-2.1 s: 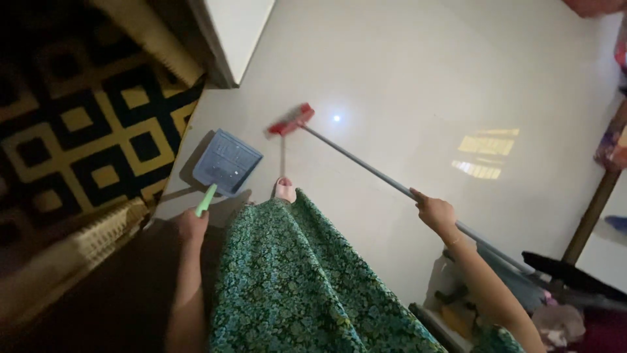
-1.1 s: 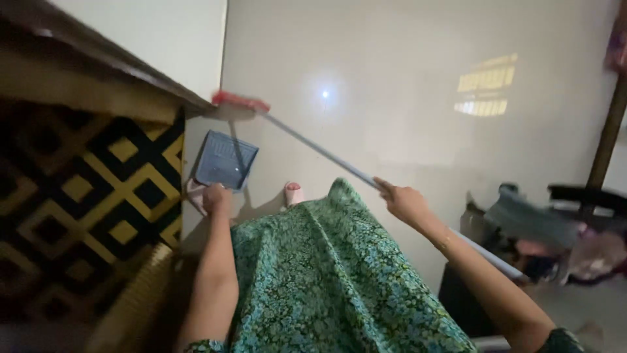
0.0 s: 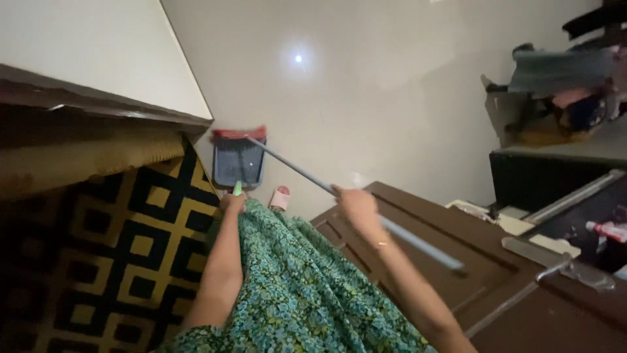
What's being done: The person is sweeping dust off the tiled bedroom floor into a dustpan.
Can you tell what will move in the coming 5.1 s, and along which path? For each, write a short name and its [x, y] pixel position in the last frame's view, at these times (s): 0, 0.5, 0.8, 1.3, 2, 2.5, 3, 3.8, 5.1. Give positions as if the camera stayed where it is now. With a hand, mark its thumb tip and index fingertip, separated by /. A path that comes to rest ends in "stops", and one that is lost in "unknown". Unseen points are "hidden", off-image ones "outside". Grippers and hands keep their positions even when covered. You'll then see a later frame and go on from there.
red broom with grey handle: [313, 179] [370, 174] [391, 158] [377, 114] [348, 91] [329, 90] [371, 92] [404, 63] [414, 105]
grey-blue dustpan with green handle: [238, 165] [254, 154] [252, 130] [251, 98] [246, 84] [249, 89] [256, 85] [270, 82] [296, 108]
left hand: [247, 192]/[238, 197] [235, 181]/[226, 188] [234, 161]/[225, 160] [246, 118]/[238, 121] [253, 107]/[244, 107] [254, 107]/[243, 108] [251, 105]/[243, 109] [256, 100]/[245, 105] [283, 121]/[275, 120]
right hand: [340, 201]/[334, 186] [400, 219]/[401, 211] [402, 198]/[405, 188] [392, 146]/[390, 135] [383, 130]/[378, 120] [370, 124]/[366, 115] [387, 123]/[385, 117] [415, 95]/[418, 88] [417, 140]/[419, 132]

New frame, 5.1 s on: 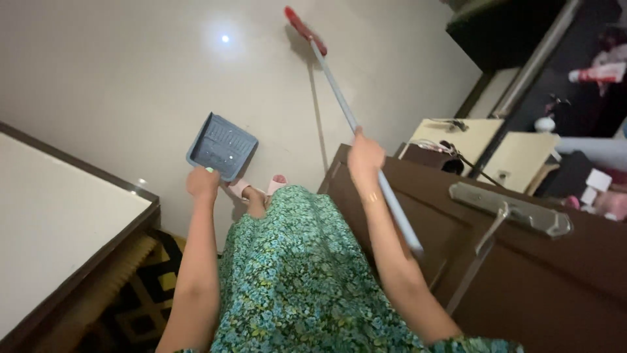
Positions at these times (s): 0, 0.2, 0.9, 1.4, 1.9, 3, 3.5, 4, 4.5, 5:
red broom with grey handle: [341, 100] [316, 125] [295, 49] [292, 105] [296, 101] outside [54, 28] [191, 98] [255, 60] [288, 143]
grey-blue dustpan with green handle: [222, 148] [219, 151] [213, 151] [209, 148] [207, 143] [190, 162] [169, 161] [192, 178] [211, 204] [219, 208]
left hand: [215, 171]/[207, 173] [216, 173]/[209, 175] [216, 173]/[208, 179] [217, 170]/[211, 172] [219, 168]/[214, 176] [219, 185]/[227, 196] [199, 195]/[214, 200] [206, 211]/[212, 221] [230, 230]/[231, 239] [239, 220]/[238, 228]
right hand: [359, 141]/[360, 128] [345, 148]/[341, 138] [326, 85]/[327, 80] [345, 117]/[332, 101] [340, 111]/[332, 98] outside [94, 24]/[78, 15] [229, 92]/[211, 83] [299, 58]/[289, 46] [334, 135]/[326, 127]

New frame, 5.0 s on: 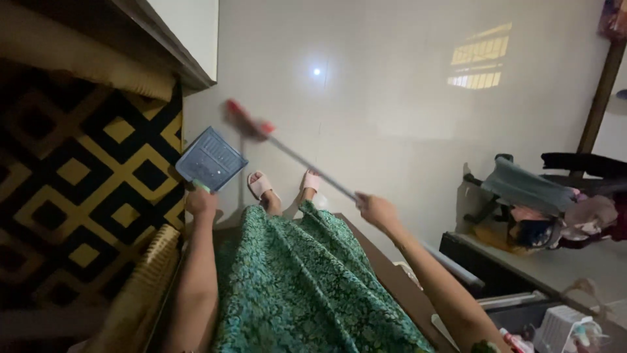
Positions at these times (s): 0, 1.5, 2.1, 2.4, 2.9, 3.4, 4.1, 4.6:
red broom with grey handle: [323, 176] [378, 179] [372, 173] [415, 178] [457, 196] [372, 210] [372, 193] [390, 189]
grey-blue dustpan with green handle: [211, 162] [227, 160] [225, 161] [226, 160] [228, 163] [232, 166] [227, 157] [224, 159]
left hand: [216, 187]/[206, 191] [213, 195]/[203, 196] [210, 197]/[200, 197] [209, 198]/[200, 199] [212, 197]/[203, 193] [221, 196]/[212, 195] [228, 175]/[221, 176] [230, 174]/[220, 170]
right hand: [360, 203]/[358, 193] [417, 203]/[419, 202] [410, 193]/[411, 192] [483, 207]/[486, 203] [496, 231]/[504, 226] [399, 239]/[395, 226] [392, 232]/[392, 217] [407, 232]/[408, 217]

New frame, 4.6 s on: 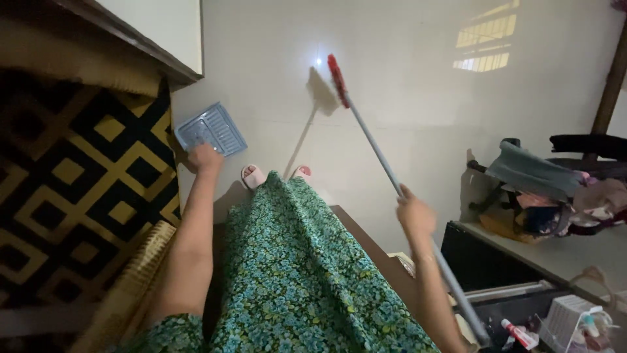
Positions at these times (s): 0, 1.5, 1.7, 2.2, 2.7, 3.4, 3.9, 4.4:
red broom with grey handle: [380, 157] [307, 147] [306, 167] [362, 152] [368, 151] [396, 147] [470, 159] [377, 166]
grey-blue dustpan with green handle: [210, 133] [207, 131] [208, 136] [213, 132] [214, 131] [217, 139] [214, 140] [217, 147]
left hand: [217, 149]/[206, 145] [211, 158]/[204, 161] [212, 159]/[204, 160] [211, 159]/[203, 161] [210, 158]/[199, 160] [207, 166]/[193, 164] [207, 166]/[197, 168] [218, 170]/[209, 171]
right hand: [398, 200]/[400, 185] [328, 179]/[327, 165] [344, 195]/[342, 183] [395, 167]/[391, 163] [403, 165]/[399, 163] [439, 161]/[439, 156] [518, 206]/[523, 206] [390, 193]/[389, 184]

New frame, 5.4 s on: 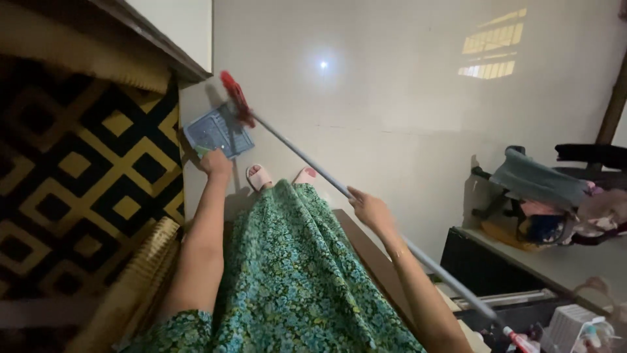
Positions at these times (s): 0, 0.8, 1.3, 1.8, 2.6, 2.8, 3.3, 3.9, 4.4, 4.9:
red broom with grey handle: [318, 169] [325, 187] [340, 183] [354, 120] [371, 87] [342, 118] [373, 92] [339, 84] [301, 80] [343, 55]
grey-blue dustpan with green handle: [218, 133] [221, 134] [222, 130] [223, 135] [233, 138] [234, 139] [237, 132] [295, 116] [288, 130] [245, 123]
left hand: [224, 157]/[220, 156] [222, 159]/[217, 159] [223, 157]/[216, 156] [220, 170]/[207, 170] [239, 166]/[230, 170] [240, 166]/[232, 170] [247, 162]/[240, 171] [297, 157]/[291, 161] [289, 165]/[280, 168] [250, 160]/[243, 167]
right hand: [352, 199]/[351, 185] [349, 219]/[351, 209] [360, 224]/[363, 210] [383, 155]/[384, 144] [406, 116]/[400, 103] [373, 134]/[368, 125] [423, 124]/[419, 110] [388, 92]/[376, 84] [330, 65]/[310, 70] [389, 60]/[373, 52]

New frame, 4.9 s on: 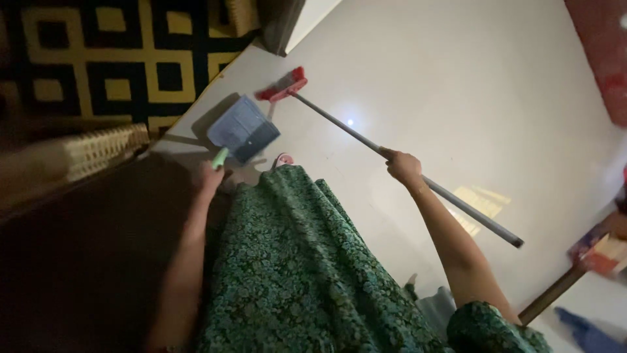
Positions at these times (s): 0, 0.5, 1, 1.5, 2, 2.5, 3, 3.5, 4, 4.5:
red broom with grey handle: [358, 135] [368, 132] [301, 184] [293, 204] [329, 237] [277, 186] [289, 233] [300, 191] [259, 201] [264, 204]
grey-blue dustpan with green handle: [243, 131] [206, 128] [209, 131] [209, 131] [206, 134] [203, 137] [206, 134] [207, 140] [205, 142] [212, 140]
left hand: [226, 164]/[215, 166] [204, 154]/[193, 154] [201, 154]/[190, 151] [197, 157]/[188, 151] [192, 159]/[183, 152] [192, 162]/[183, 159] [192, 163]/[184, 160] [189, 167]/[180, 165] stops
right hand: [390, 163]/[382, 149] [382, 176]/[384, 165] [327, 214]/[328, 204] [308, 239]/[310, 231] [330, 289]/[335, 281] [291, 280]/[291, 273] [286, 270]/[294, 263] [300, 245]/[310, 233] [280, 257]/[288, 242] [270, 248]/[276, 238]

